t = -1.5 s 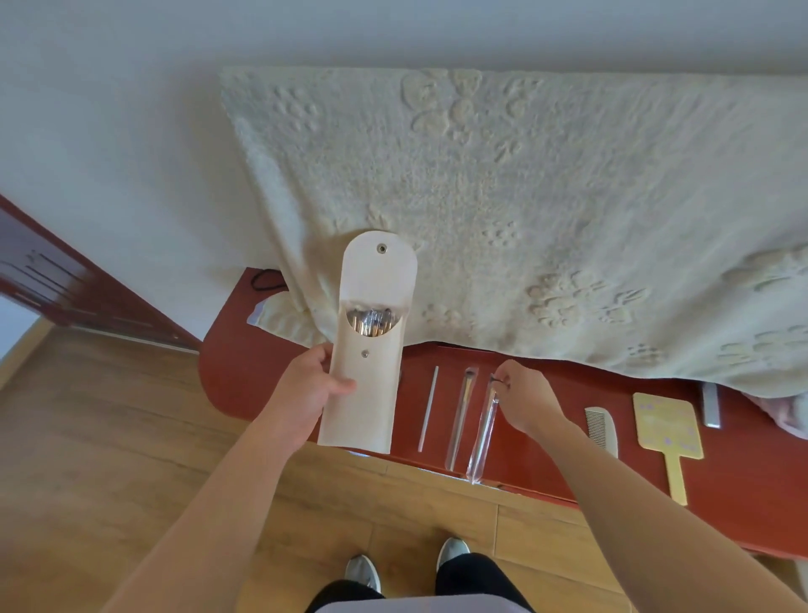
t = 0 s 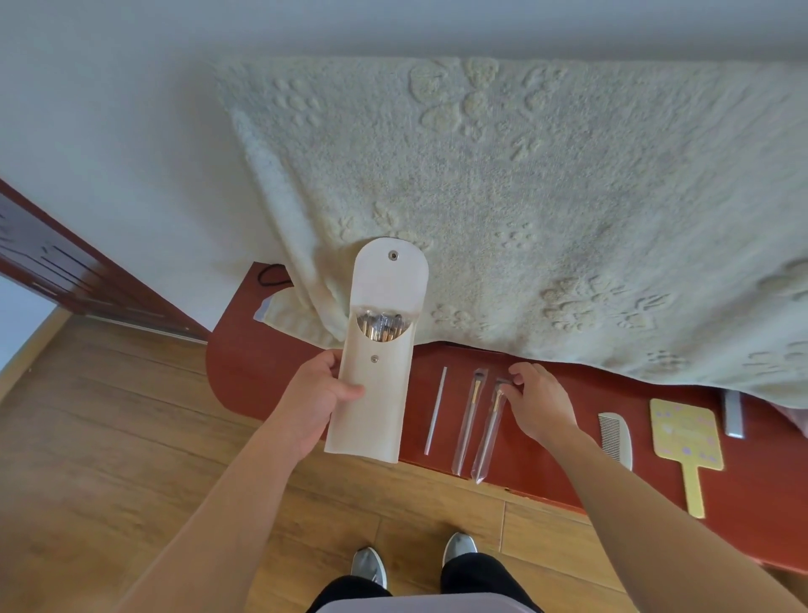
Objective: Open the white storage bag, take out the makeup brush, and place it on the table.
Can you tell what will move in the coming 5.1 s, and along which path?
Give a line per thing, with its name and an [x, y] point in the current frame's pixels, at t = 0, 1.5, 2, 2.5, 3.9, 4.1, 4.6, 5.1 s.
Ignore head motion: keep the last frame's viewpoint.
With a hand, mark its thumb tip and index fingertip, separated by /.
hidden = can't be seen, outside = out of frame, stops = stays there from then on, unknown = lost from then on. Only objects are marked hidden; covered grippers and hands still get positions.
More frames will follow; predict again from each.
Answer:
cream snap-flap brush pouch: [372, 379] [189, 433] [180, 426] [261, 407] [331, 376] [328, 376] [327, 379] [320, 379]
left hand: [361, 398]/[367, 367] [310, 396]/[300, 321] [306, 382]/[304, 344] [341, 351]/[320, 340] [356, 371]/[351, 355] [349, 371]/[349, 356] [346, 373]/[344, 362] [353, 367]/[345, 352]
right hand: [506, 383]/[511, 368] [498, 427]/[510, 408] [494, 431]/[507, 414] [502, 422]/[510, 406] [504, 447]/[529, 400] stops

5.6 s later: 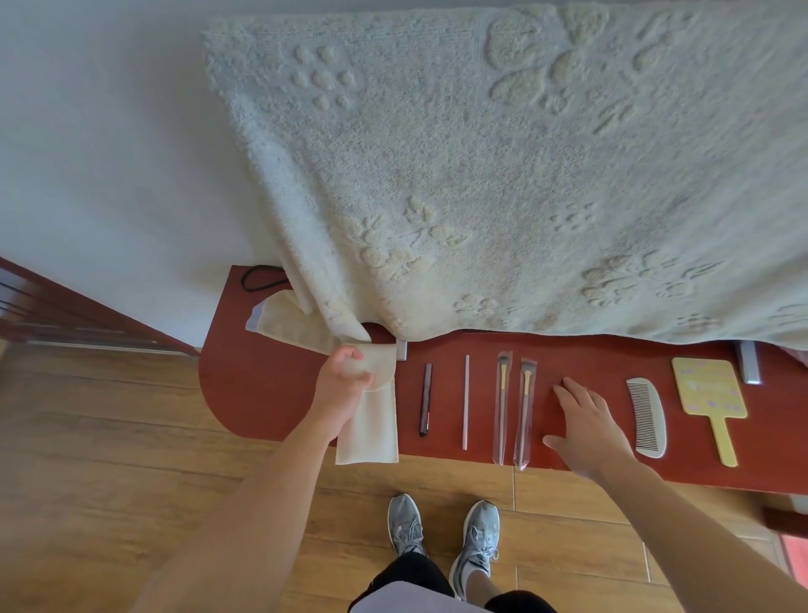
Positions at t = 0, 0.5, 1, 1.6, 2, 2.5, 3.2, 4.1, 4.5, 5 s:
cream snap-flap brush pouch: [371, 404] [380, 402] [377, 401] [371, 387] stops
dark eyeliner pen: [425, 399] [425, 399] [425, 399] [425, 399] [444, 399] [439, 410] [426, 405] [457, 427] [450, 411] [442, 403]
short dark pen cap: hidden hidden hidden hidden hidden hidden [415, 367] [415, 350] [411, 400] [414, 412]
left hand: [368, 376]/[364, 362] [378, 372]/[371, 342] [373, 371]/[361, 345] [439, 402]/[425, 387] [440, 402]/[430, 381] [440, 412]/[435, 394] [420, 377]/[411, 373] [412, 338]/[417, 331] [417, 386]/[413, 377] [424, 401]/[417, 392]
right hand: [542, 430]/[559, 379] [541, 429]/[559, 378] [542, 430]/[559, 379] [542, 430]/[559, 379] [543, 421]/[557, 371] [454, 380]/[455, 359] [435, 425]/[422, 407] [461, 453]/[459, 458] [452, 433]/[455, 447] [444, 417]/[450, 429]

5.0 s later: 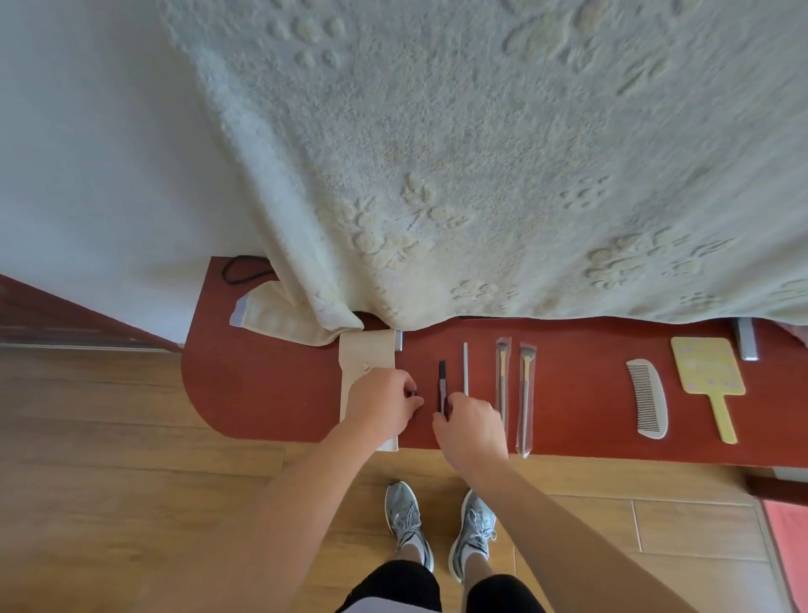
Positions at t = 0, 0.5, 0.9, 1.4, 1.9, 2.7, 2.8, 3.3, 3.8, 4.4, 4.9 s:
thin white makeup pencil: [466, 374] [466, 374] [466, 374] [467, 379] [473, 383] [498, 408] [499, 400] [487, 387] [474, 381] stops
small white pencil cap: hidden hidden hidden hidden [467, 347] [461, 306] [457, 327] [420, 354] [415, 362] stops
left hand: [422, 392]/[414, 382] [427, 393]/[417, 382] [428, 390]/[416, 377] [414, 372]/[410, 366] [455, 342]/[448, 334] [461, 308]/[458, 299] [460, 319]/[457, 311] [425, 352]/[421, 342] [421, 356]/[417, 348] stops
right hand: [445, 408]/[451, 420] [441, 407]/[451, 407] [448, 400]/[458, 407] [470, 394]/[472, 393] [476, 405]/[473, 420] [502, 431]/[507, 447] [500, 422]/[500, 436] [488, 392]/[484, 404] [474, 386]/[472, 396] [474, 388]/[475, 386] [472, 389]/[478, 397]

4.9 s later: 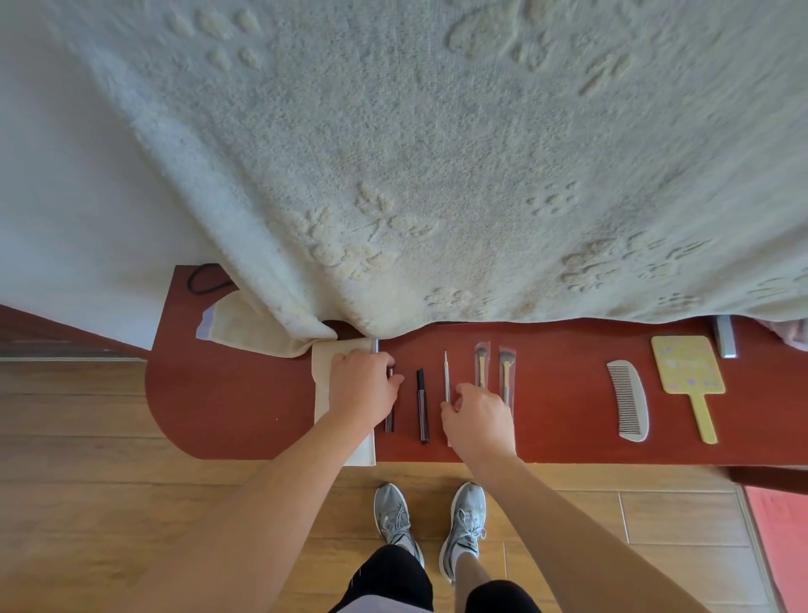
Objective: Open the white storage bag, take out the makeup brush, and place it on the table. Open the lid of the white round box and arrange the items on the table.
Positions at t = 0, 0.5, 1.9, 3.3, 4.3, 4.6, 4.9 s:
left hand: [402, 369]/[393, 357] [408, 371]/[395, 346] outside outside outside outside outside
right hand: [451, 398]/[456, 406] [457, 401]/[473, 375] outside outside outside outside outside

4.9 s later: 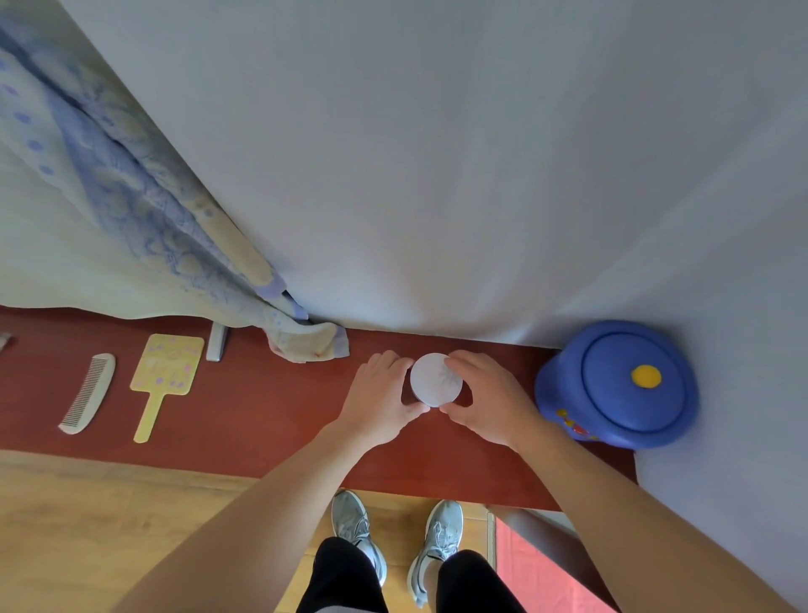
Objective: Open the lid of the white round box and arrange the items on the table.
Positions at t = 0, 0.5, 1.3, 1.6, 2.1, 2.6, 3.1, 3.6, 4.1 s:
left hand: [429, 402]/[412, 362] [429, 403]/[412, 363] [416, 402]/[413, 369] [415, 404]/[413, 371] [414, 403]/[413, 370] [414, 403]/[412, 370] [408, 405]/[396, 352] [372, 408]/[348, 351] [250, 460]/[250, 401]
right hand: [442, 401]/[445, 359] [439, 402]/[447, 366] [436, 372]/[448, 373] [440, 357]/[453, 377] [446, 339]/[453, 365] [448, 343]/[449, 357] [452, 358]/[471, 347] [438, 399]/[468, 358] [389, 493]/[431, 441]

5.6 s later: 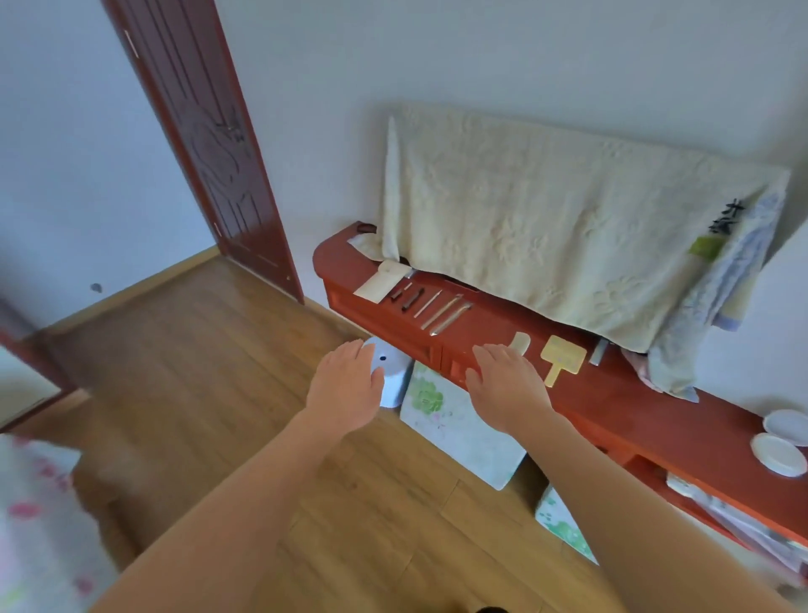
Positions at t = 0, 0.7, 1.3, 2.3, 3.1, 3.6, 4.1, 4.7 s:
makeup brush in clear sleeve: [451, 319] [451, 319] [451, 319] [452, 308] [459, 302] [458, 293] [453, 271] [453, 271]
makeup brush in clear sleeve: [442, 312] [442, 312] [442, 312] [444, 312] [448, 312] [448, 308] [452, 295] [452, 295]
left hand: [380, 363]/[371, 340] [351, 262]/[345, 251] [417, 265]/[420, 258] [448, 308]/[449, 305] [453, 310]/[454, 305] [455, 307]/[455, 301] [421, 288]/[422, 284] [418, 295]/[419, 292]
right hand: [472, 364]/[474, 350] [416, 268]/[421, 262] [450, 281]/[458, 282] [453, 313]/[457, 312] [460, 315]/[465, 313] [460, 312]/[465, 309] [440, 295]/[444, 298] [426, 303]/[429, 304]

